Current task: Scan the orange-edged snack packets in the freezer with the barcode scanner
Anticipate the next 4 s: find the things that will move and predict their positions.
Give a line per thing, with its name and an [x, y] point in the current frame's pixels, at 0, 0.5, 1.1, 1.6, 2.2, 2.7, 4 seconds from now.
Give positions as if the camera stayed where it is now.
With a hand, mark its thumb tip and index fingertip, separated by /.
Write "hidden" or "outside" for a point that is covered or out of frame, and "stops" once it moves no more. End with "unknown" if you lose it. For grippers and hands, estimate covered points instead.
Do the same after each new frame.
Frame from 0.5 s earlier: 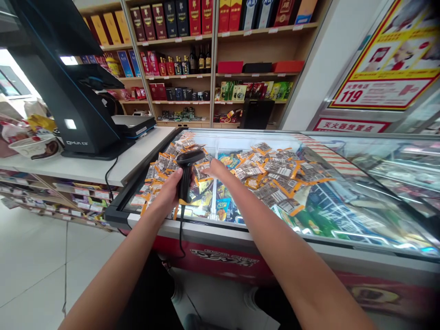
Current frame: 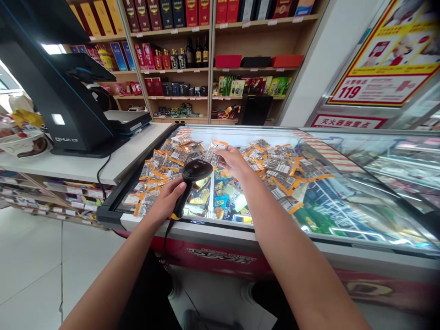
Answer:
black corded barcode scanner: [191, 180] [180, 175] [161, 175] [173, 179] [184, 184] [148, 174] [181, 186]
orange-edged snack packet: [216, 156] [231, 150] hidden hidden hidden hidden hidden
orange-edged snack packet: hidden hidden [191, 175] [204, 156] [211, 159] hidden hidden
left hand: [189, 181]/[194, 188] [171, 176]/[186, 183] [151, 177]/[170, 174] [162, 182]/[178, 185] [174, 187]/[183, 196] [136, 175]/[160, 172] [170, 187]/[181, 196]
right hand: [212, 151]/[219, 149] [229, 149]/[236, 140] [186, 187]/[187, 175] [209, 151]/[206, 139] [211, 151]/[205, 144] [201, 155]/[203, 152] [205, 140]/[211, 147]

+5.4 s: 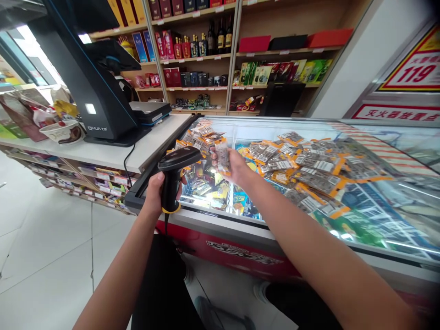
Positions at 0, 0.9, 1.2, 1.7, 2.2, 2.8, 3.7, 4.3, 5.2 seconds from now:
black corded barcode scanner: [175, 171] [189, 173] [188, 173] [171, 166] [160, 166] [165, 165] [191, 172] [159, 166] [172, 169]
orange-edged snack packet: [222, 159] [227, 155] [228, 154] [242, 146] hidden hidden hidden hidden hidden
orange-edged snack packet: hidden hidden hidden hidden [187, 169] [220, 158] [226, 157] [239, 160] hidden
left hand: [164, 172]/[182, 171] [179, 173]/[197, 176] [176, 172]/[195, 174] [160, 166]/[180, 168] [151, 164]/[168, 166] [156, 165]/[175, 171] [181, 172]/[199, 177] [152, 163]/[170, 167] [162, 168]/[179, 176]
right hand: [216, 150]/[212, 150] [233, 131]/[211, 147] [234, 130]/[214, 148] [234, 146]/[239, 146] [181, 172]/[190, 176] [207, 142]/[211, 147] [219, 138]/[208, 142] [246, 142]/[246, 134] [228, 137]/[223, 139]

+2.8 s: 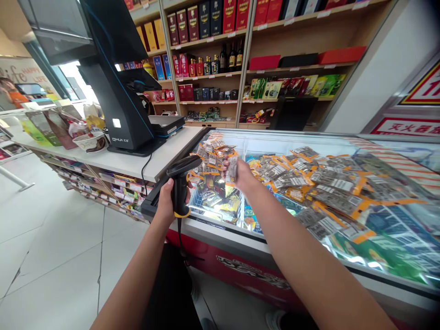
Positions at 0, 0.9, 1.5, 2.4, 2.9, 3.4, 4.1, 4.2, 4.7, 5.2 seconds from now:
black corded barcode scanner: [181, 177] [205, 185] [176, 178] [186, 181] [196, 192] [189, 184] [190, 183] [191, 184] [196, 185] [197, 185]
orange-edged snack packet: [232, 171] [238, 171] [250, 174] hidden hidden hidden hidden hidden hidden hidden
left hand: [173, 177]/[189, 183] [196, 185]/[212, 190] [170, 175]/[185, 179] [178, 180]/[193, 188] [185, 190]/[202, 197] [181, 185]/[196, 188] [182, 182]/[198, 188] [183, 183]/[198, 189] [189, 184]/[200, 193] [189, 184]/[200, 193]
right hand: [220, 156]/[223, 160] [231, 153]/[220, 156] [257, 157]/[258, 148] [240, 152]/[235, 153] [231, 151]/[237, 154] [247, 154]/[240, 156] [211, 172]/[214, 162] [215, 166]/[219, 157] [219, 157]/[223, 158] [221, 155]/[225, 158]

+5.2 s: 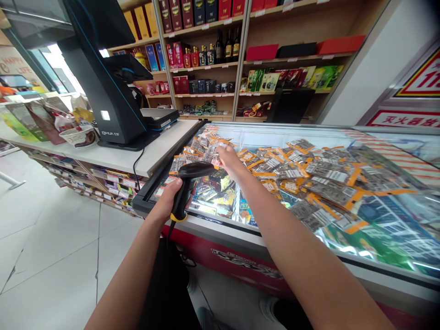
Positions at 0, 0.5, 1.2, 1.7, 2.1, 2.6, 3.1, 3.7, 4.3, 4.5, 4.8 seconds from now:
orange-edged snack packet: hidden hidden hidden hidden [223, 147] [221, 158] [215, 163] hidden hidden hidden hidden
orange-edged snack packet: hidden hidden hidden hidden hidden hidden hidden [219, 154] [217, 167] [216, 167] [220, 159]
right hand: [216, 148]/[219, 151] [216, 148]/[219, 151] [240, 148]/[258, 129] [238, 158]/[250, 155] [222, 147]/[233, 144] [220, 165]/[220, 146] [217, 171]/[211, 150] [227, 148]/[227, 141] [213, 175]/[213, 158] [211, 178]/[217, 157] [222, 161]/[223, 148]

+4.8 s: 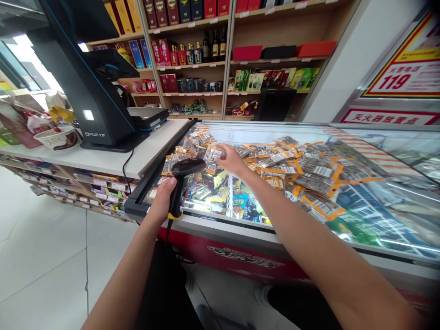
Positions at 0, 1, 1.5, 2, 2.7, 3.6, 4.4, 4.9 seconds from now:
black corded barcode scanner: [184, 177] [174, 173] [177, 174] [179, 173] [182, 180] stops
orange-edged snack packet: [212, 158] [238, 153] hidden hidden hidden hidden hidden hidden
orange-edged snack packet: hidden hidden [211, 150] [212, 153] [219, 159] [219, 162] hidden hidden
left hand: [176, 176]/[186, 186] [166, 171]/[179, 181] [170, 172]/[181, 185] [171, 171]/[184, 185] [172, 179]/[186, 189] [171, 177]/[184, 186] [172, 177]/[184, 189] [171, 177]/[182, 191]
right hand: [215, 159]/[215, 146] [243, 152]/[242, 145] [210, 148]/[214, 141] [210, 144]/[217, 142] [220, 145]/[218, 147] [219, 149]/[216, 152] [223, 142]/[223, 136] [214, 144]/[216, 144]

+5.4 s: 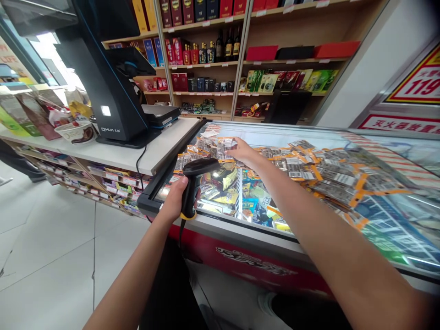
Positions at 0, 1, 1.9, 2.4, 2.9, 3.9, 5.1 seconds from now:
black corded barcode scanner: [195, 177] [197, 178] [193, 177] [194, 175] [195, 176] [203, 185] [186, 172]
orange-edged snack packet: [225, 149] [230, 148] [233, 189] stops
orange-edged snack packet: hidden hidden hidden [209, 143] [240, 146] [235, 159] hidden
left hand: [187, 175]/[197, 188] [188, 180]/[196, 188] [187, 175]/[196, 186] [187, 175]/[194, 185] [188, 178]/[196, 185] [193, 182]/[202, 196] [177, 171]/[191, 181]
right hand: [223, 154]/[232, 137] [227, 150]/[233, 140] [252, 147]/[254, 144] [213, 147]/[212, 145] [243, 131]/[248, 135] [235, 151]/[241, 147] unknown

